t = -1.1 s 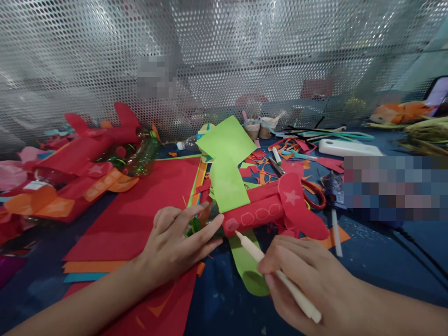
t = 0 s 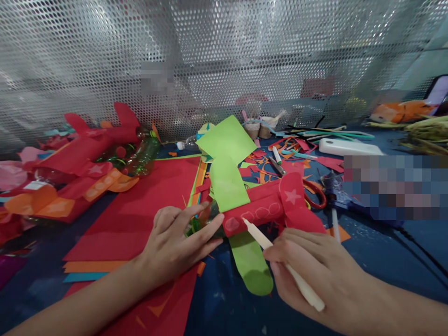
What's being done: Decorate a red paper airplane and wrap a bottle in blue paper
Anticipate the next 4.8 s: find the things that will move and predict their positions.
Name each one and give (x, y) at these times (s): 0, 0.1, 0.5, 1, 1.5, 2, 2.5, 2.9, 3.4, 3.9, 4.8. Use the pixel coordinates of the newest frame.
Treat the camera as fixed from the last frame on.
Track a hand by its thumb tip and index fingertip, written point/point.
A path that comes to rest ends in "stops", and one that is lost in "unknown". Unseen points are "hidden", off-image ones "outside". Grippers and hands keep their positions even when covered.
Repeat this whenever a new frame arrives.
right hand: (279, 252)/(271, 273) (279, 252)/(271, 272) (279, 251)/(272, 273) (281, 252)/(270, 271) (280, 252)/(271, 271) (279, 252)/(270, 269) (282, 251)/(272, 269) (282, 249)/(272, 267) (283, 246)/(274, 264) (285, 245)/(277, 265) (287, 247)/(278, 267)

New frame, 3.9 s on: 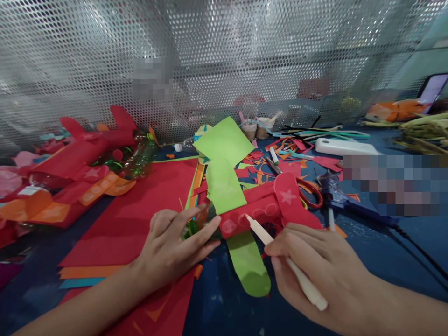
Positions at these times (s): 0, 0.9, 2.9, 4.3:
white marker pen: (286, 261) (287, 262) (275, 264) (277, 262)
right hand: (282, 246)/(274, 266) (283, 248)/(274, 268) (272, 260)/(264, 271) (272, 255)/(264, 269)

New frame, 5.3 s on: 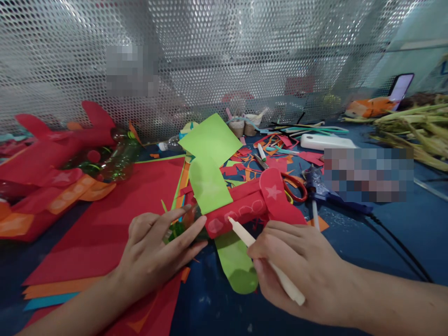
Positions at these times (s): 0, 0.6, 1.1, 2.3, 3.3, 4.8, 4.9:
white marker pen: (266, 259) (265, 259) (271, 259) (273, 259) stops
right hand: (262, 253)/(254, 272) (261, 251)/(253, 267) (264, 248)/(256, 264) (266, 248)/(258, 263) (269, 251)/(262, 270) (267, 248)/(259, 267) (267, 249)/(259, 266)

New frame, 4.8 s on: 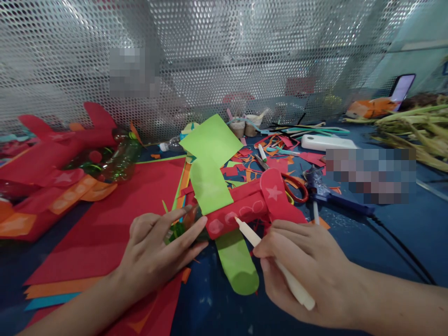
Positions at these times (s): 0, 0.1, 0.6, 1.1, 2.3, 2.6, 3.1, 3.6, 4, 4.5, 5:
right hand: (268, 248)/(260, 268) (268, 249)/(260, 267) (264, 253)/(257, 269) (262, 254)/(256, 272) (265, 257)/(259, 276) (265, 259)/(259, 278) (265, 258)/(259, 280) (266, 258)/(258, 277) (264, 259)/(258, 278) (265, 255)/(259, 270) (270, 255)/(261, 270)

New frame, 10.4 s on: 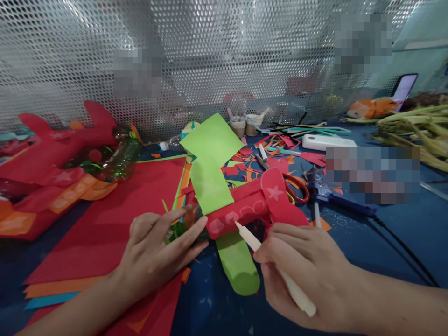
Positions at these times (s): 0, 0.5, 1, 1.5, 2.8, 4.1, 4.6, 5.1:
white marker pen: (276, 268) (273, 265) (273, 265) (272, 264) (271, 266) (277, 264) (300, 224) (296, 221)
right hand: (271, 256)/(263, 276) (270, 255)/(262, 274) (270, 256)/(261, 275) (267, 255)/(259, 270) (268, 260)/(259, 274) (262, 262)/(253, 258) (273, 212)/(279, 218) (269, 209)/(289, 219)

